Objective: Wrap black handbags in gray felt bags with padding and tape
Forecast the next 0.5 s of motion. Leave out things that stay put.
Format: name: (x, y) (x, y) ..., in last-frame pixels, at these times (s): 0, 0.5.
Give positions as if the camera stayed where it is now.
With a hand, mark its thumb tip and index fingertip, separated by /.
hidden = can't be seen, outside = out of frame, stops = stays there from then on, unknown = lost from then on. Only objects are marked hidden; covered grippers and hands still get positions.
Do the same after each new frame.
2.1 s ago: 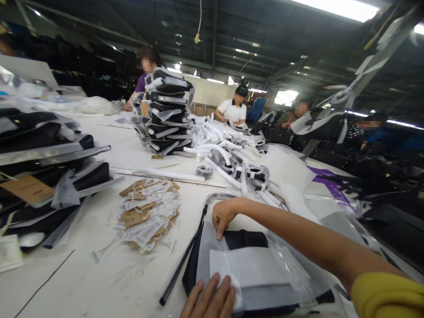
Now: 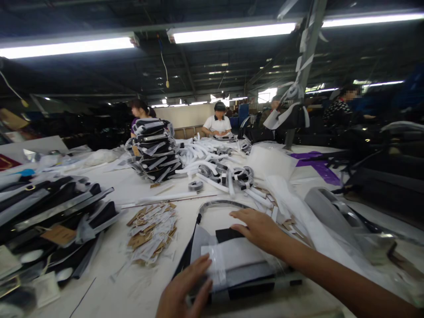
left hand: (208, 284)/(211, 261) (207, 204)/(206, 208)
right hand: (234, 225)/(229, 214) (285, 260)/(282, 238)

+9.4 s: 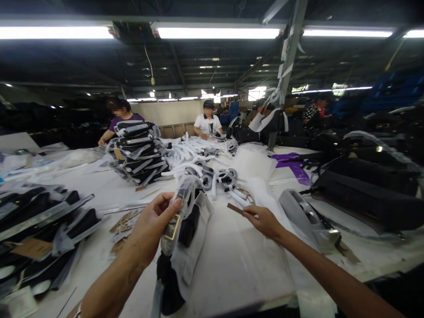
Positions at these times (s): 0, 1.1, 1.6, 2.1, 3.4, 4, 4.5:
black handbag in gray wrapping: (184, 246) (177, 257) (184, 214) (180, 256) (187, 254) (201, 241) (204, 241)
white and brown paper strip: (238, 211) hidden hidden (204, 217) (191, 210) stops
left hand: (183, 200)/(182, 197) (190, 213)/(186, 205) (190, 222)/(186, 201) (192, 216)/(180, 188) (193, 211)/(195, 213) (181, 226)/(189, 204) (186, 230)/(190, 202)

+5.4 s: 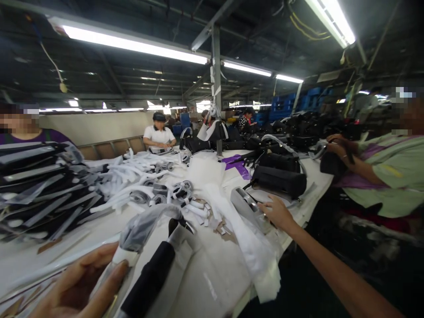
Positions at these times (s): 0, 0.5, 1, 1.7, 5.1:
black handbag in gray wrapping: hidden hidden (149, 276) (147, 275) (131, 298)
white and brown paper strip: hidden hidden (121, 256) (131, 254) (120, 265)
piece of clear tape: hidden (267, 212) (262, 231) (136, 257) hidden
right hand: (258, 204)/(261, 209) (271, 205)/(268, 208) (260, 231)/(259, 232) (131, 258)/(141, 275) outside

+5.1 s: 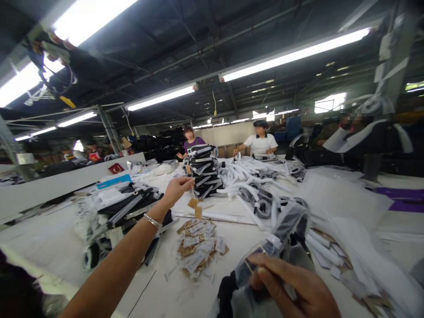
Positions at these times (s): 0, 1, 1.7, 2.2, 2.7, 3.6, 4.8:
black handbag in gray wrapping: (262, 274) (258, 280) (258, 280) (258, 280) (258, 280) (257, 292) (251, 290)
white and brown paper strip: (274, 242) hidden hidden hidden (280, 249) (275, 242) hidden
brown hang tag with string: (195, 207) (233, 237) (264, 243) (270, 242) (294, 245) (261, 283) (247, 272)
left hand: (195, 181)/(194, 182) (219, 172)/(221, 175) (252, 189)/(247, 184) (270, 204)/(263, 187) (278, 241)/(277, 213) (258, 281)/(254, 280) (237, 284)/(240, 262)
right hand: (257, 264)/(246, 252) (216, 195)/(214, 195) (260, 202)/(251, 202) (270, 206)/(263, 206) (295, 222)/(286, 234) (263, 268)/(257, 271) (244, 273)/(247, 241)

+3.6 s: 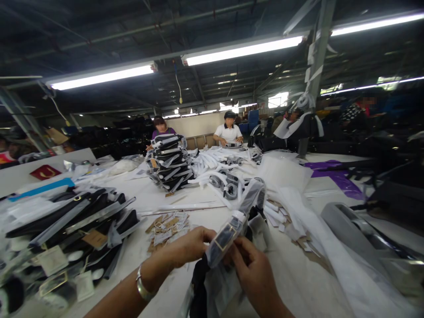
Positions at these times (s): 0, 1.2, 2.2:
brown hang tag with string: (229, 256) (214, 251) (212, 251)
left hand: (225, 255)/(222, 256) (205, 265)/(208, 244) (201, 263)/(208, 244)
right hand: (229, 243)/(225, 247) (212, 253)/(214, 222) (215, 253)/(224, 213)

